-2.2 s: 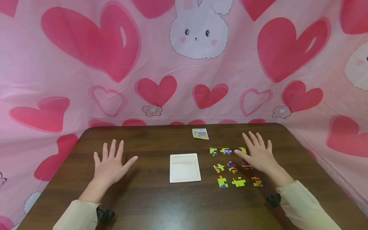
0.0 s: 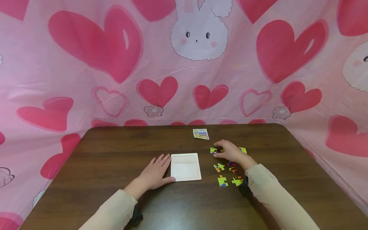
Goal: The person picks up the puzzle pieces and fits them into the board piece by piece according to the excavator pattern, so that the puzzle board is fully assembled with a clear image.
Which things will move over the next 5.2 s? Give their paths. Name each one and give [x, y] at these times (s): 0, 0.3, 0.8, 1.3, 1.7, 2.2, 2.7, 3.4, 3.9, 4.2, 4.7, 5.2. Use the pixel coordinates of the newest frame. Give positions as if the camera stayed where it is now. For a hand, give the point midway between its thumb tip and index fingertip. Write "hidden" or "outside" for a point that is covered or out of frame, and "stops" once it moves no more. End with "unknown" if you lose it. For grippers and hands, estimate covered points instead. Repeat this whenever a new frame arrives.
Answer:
green corner puzzle piece with black circle: [214, 151] [214, 151] [214, 151] [209, 148] [197, 148] [181, 154] [176, 160] stops
right hand: [215, 152] [216, 153] [216, 153] [213, 150] [200, 150] [183, 156] [178, 162] [178, 162] [177, 162] [179, 159] [198, 146] [222, 146]

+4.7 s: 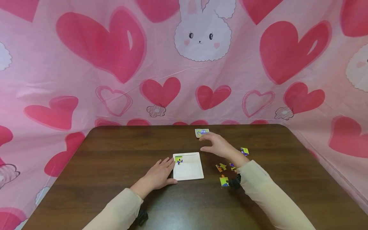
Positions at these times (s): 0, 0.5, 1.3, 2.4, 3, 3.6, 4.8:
green and purple cab puzzle piece: [228, 151] [228, 151] [228, 151] [220, 148] [203, 148] [190, 155] [186, 159]
right hand: [200, 146] [224, 146] [230, 153] [223, 150] [205, 151] [192, 158] [185, 161]

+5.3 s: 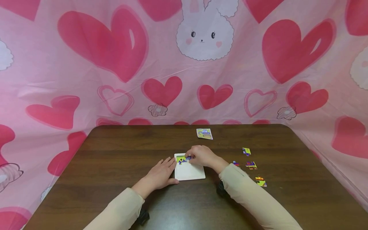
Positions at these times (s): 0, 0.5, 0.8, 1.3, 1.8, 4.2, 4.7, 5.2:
green and purple corner puzzle piece: [247, 151] [247, 151] [247, 151] [247, 151] [247, 151] [229, 146] [211, 148] [198, 156]
right hand: [186, 162] [187, 161] [193, 151] [215, 141] [235, 140] [230, 148] [212, 152] [197, 160]

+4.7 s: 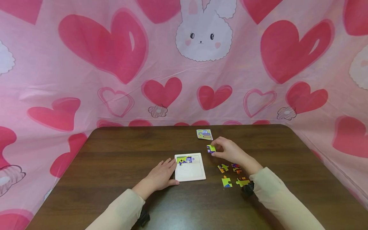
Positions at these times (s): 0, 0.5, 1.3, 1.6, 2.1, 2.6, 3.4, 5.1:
green and purple corner puzzle piece: [211, 149] [198, 156] [196, 159] stops
right hand: [212, 152] [197, 160] [194, 164] [194, 164] [195, 163] [207, 161] [225, 171] [221, 169]

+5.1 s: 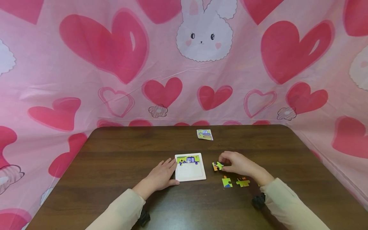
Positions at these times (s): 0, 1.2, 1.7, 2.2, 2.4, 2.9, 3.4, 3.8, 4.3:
green and orange puzzle piece: [217, 166] [183, 167] stops
right hand: [221, 169] [186, 169] [186, 169] [183, 169] [182, 169] [182, 170] [187, 165] [199, 160] [218, 158]

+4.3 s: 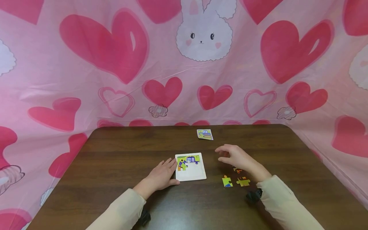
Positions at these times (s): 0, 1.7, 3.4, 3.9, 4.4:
purple and red center puzzle piece: [237, 169] [237, 167] [201, 159] [191, 164] [189, 165]
right hand: [218, 158] [241, 170] [205, 163] [194, 167] [192, 168]

